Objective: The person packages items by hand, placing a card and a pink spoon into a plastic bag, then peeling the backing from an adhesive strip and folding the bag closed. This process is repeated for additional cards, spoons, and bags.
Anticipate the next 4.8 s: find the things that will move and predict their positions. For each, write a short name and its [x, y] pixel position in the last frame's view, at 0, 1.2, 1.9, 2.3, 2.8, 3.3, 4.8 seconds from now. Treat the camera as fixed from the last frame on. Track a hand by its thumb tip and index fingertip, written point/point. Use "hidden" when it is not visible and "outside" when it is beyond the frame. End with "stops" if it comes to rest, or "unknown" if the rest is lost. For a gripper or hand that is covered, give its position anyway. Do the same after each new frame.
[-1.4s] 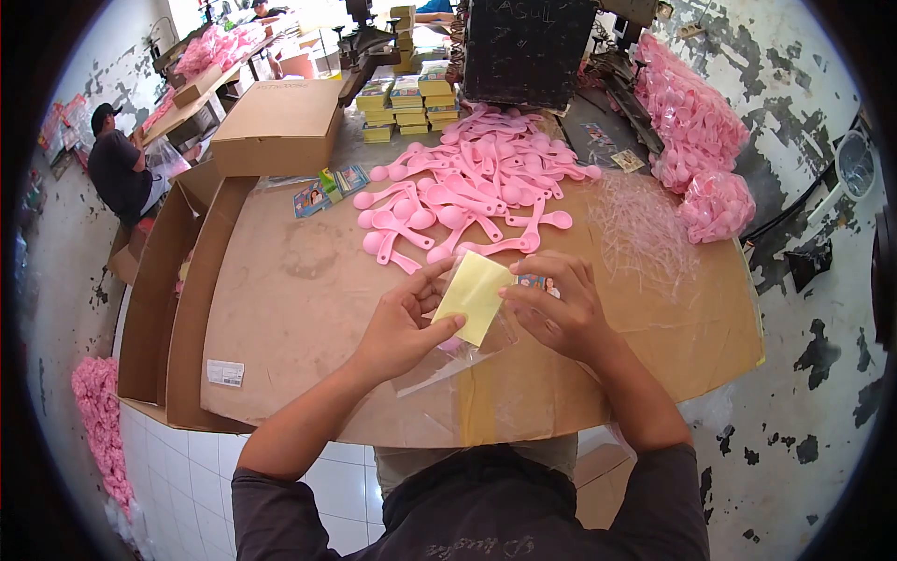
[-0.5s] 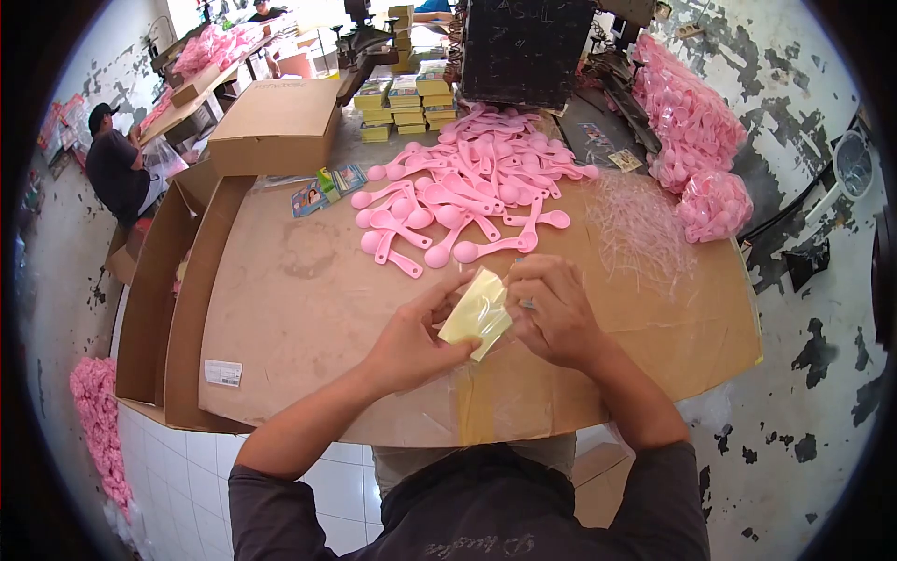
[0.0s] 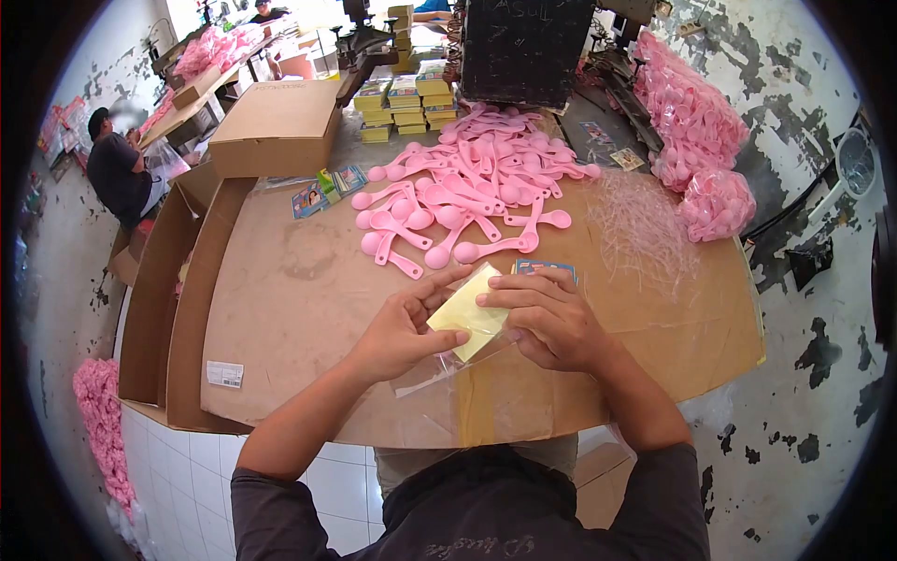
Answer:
yellow-backed picture card: [547, 272] [547, 272] [548, 277] [484, 361] [483, 347] [522, 275] [447, 328]
pink plastic spoon: [489, 248] [489, 248] [489, 248] [489, 248] [489, 248] [489, 248] [511, 269]
left hand: [469, 339]/[469, 269] [349, 227]/[348, 207] [452, 325]/[455, 308] [452, 316]/[451, 303] [433, 290]/[432, 280] [460, 314]/[456, 280] [457, 313]/[458, 281]
right hand: [510, 327]/[509, 323] [556, 279]/[557, 248] [566, 266]/[568, 256] [503, 353]/[499, 346] [501, 348]/[492, 332] [538, 277]/[539, 248] [547, 247]/[539, 249]

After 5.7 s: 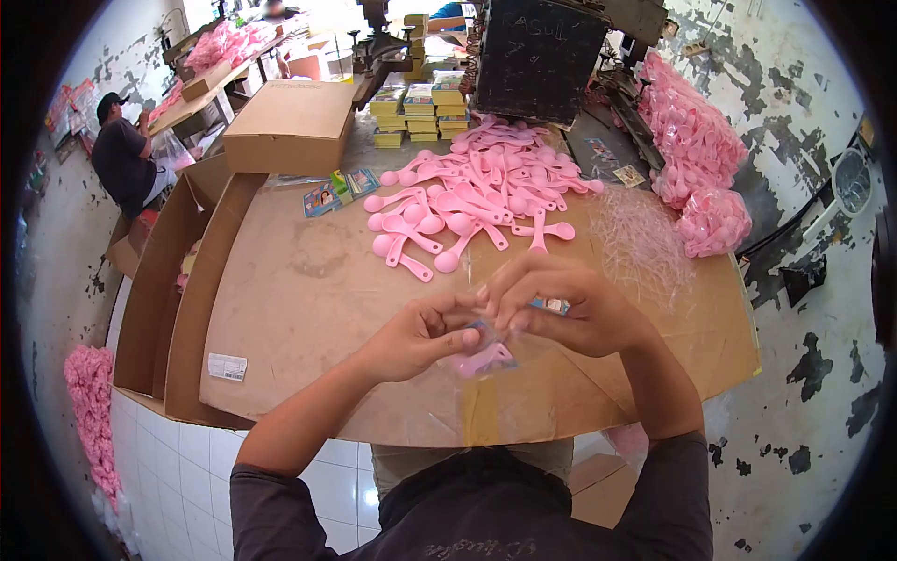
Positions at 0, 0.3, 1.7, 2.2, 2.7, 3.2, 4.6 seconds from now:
clear plastic bag: [479, 351] [487, 298] [479, 332] [488, 333] [493, 332] [499, 333] hidden
yellow-backed picture card: [481, 351] hidden [480, 338] [488, 333] [493, 334] [498, 337] hidden
pink plastic spoon: [485, 359] [486, 301] [470, 304] [485, 368] [487, 372] [494, 372] hidden
left hand: [474, 333]/[492, 298] [477, 339]/[494, 288] [458, 301]/[461, 266] [460, 297]/[465, 266] [465, 307]/[473, 294] [465, 313]/[476, 302] [444, 282]/[432, 268]
right hand: [511, 321]/[503, 317] [519, 277]/[509, 262] [674, 232]/[672, 211] [498, 321]/[485, 293] [519, 301]/[509, 293] [526, 308]/[515, 301] [565, 290]/[567, 266]

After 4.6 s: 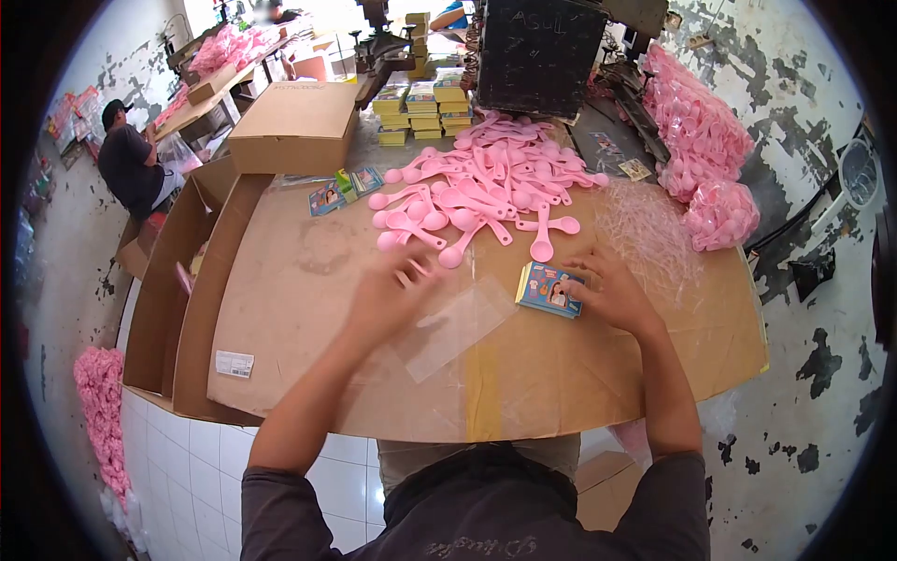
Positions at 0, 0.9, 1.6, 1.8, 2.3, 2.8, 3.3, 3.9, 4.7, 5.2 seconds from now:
clear plastic bag: [451, 330] [457, 338] [454, 350] [456, 347] [454, 354] [453, 372] [447, 372] [468, 324] [464, 355] [459, 346]
yellow-backed picture card: [552, 289] [537, 286] [466, 338] [467, 335] [467, 344] [454, 380] [442, 383] [451, 378] [465, 370] [462, 357]
pink plastic spoon: [542, 234] [542, 234] [542, 234] [542, 238] [514, 279] [474, 340] [460, 353] [477, 326] [476, 333] [469, 323]
left hand: [445, 278]/[435, 264] [477, 311]/[470, 273] [479, 316]/[481, 289] [474, 310]/[478, 293] [475, 306]/[482, 294] [484, 324]/[497, 318] [476, 324]/[495, 320] [463, 345]/[484, 290] [468, 328]/[471, 277] [465, 314]/[472, 272]
right hand: [569, 285]/[571, 260] [549, 286]/[546, 267] [524, 294]/[516, 289] [552, 241]/[538, 224] [535, 276]/[504, 256] [504, 318]/[472, 304] [515, 310]/[479, 241] [498, 298]/[495, 280] [484, 295]/[476, 266] [624, 230]/[617, 230]

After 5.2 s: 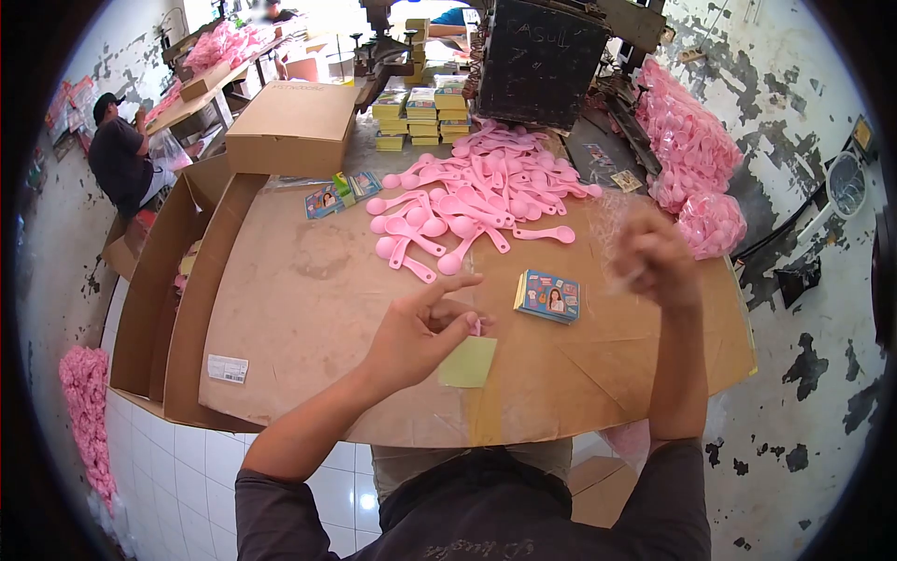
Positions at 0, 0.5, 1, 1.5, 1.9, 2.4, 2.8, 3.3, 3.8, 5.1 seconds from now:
clear plastic bag: [468, 351] [483, 340] [490, 341] [496, 346] [496, 344] [493, 341] [493, 340] [493, 326] [302, 227] hidden
yellow-backed picture card: [468, 362] [483, 349] [490, 348] [494, 355] [494, 350] [493, 348] [492, 344] [492, 332] [308, 233] hidden
pink plastic spoon: [475, 328] [485, 315] [488, 315] [500, 313] [498, 313] [494, 309] [492, 308] [493, 295] hidden hidden
left hand: [471, 320]/[477, 279] [474, 308]/[485, 300] [476, 316]/[485, 295] [467, 318]/[489, 304] [473, 315]/[486, 306] [473, 316]/[484, 300] [471, 315]/[484, 298] [475, 309]/[481, 291] [275, 236]/[283, 228] [431, 66]/[416, 70]
right hand: [625, 240]/[618, 240] [625, 254]/[623, 239] [513, 312]/[504, 299] [525, 306]/[512, 303] [524, 309]/[512, 306] [518, 311]/[506, 293] [508, 332]/[494, 297] [516, 322]/[504, 286] [542, 317]/[532, 288] [529, 358]/[540, 351]

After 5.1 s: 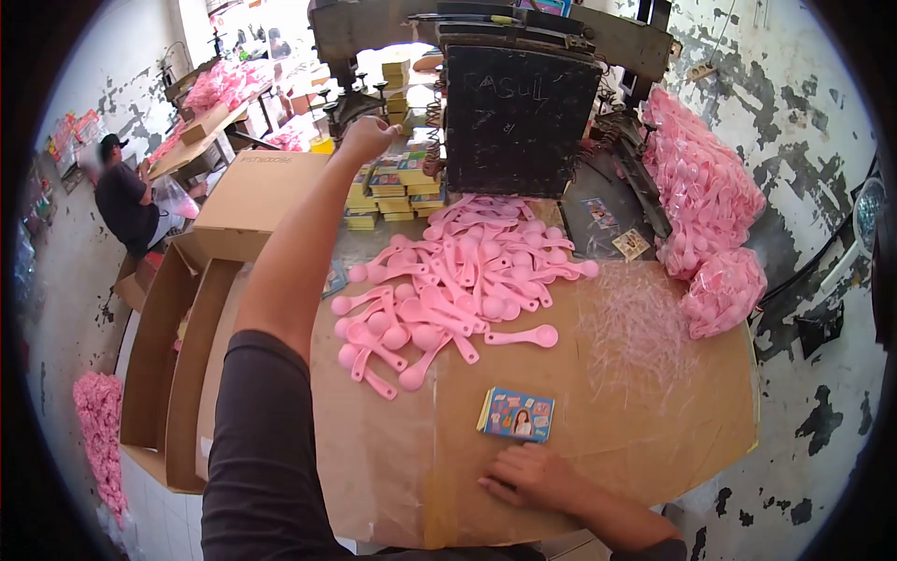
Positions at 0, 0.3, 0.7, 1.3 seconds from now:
left hand: [398, 128]/[385, 132] [425, 139]/[409, 146] [425, 135]/[415, 140] [418, 110]/[413, 116]

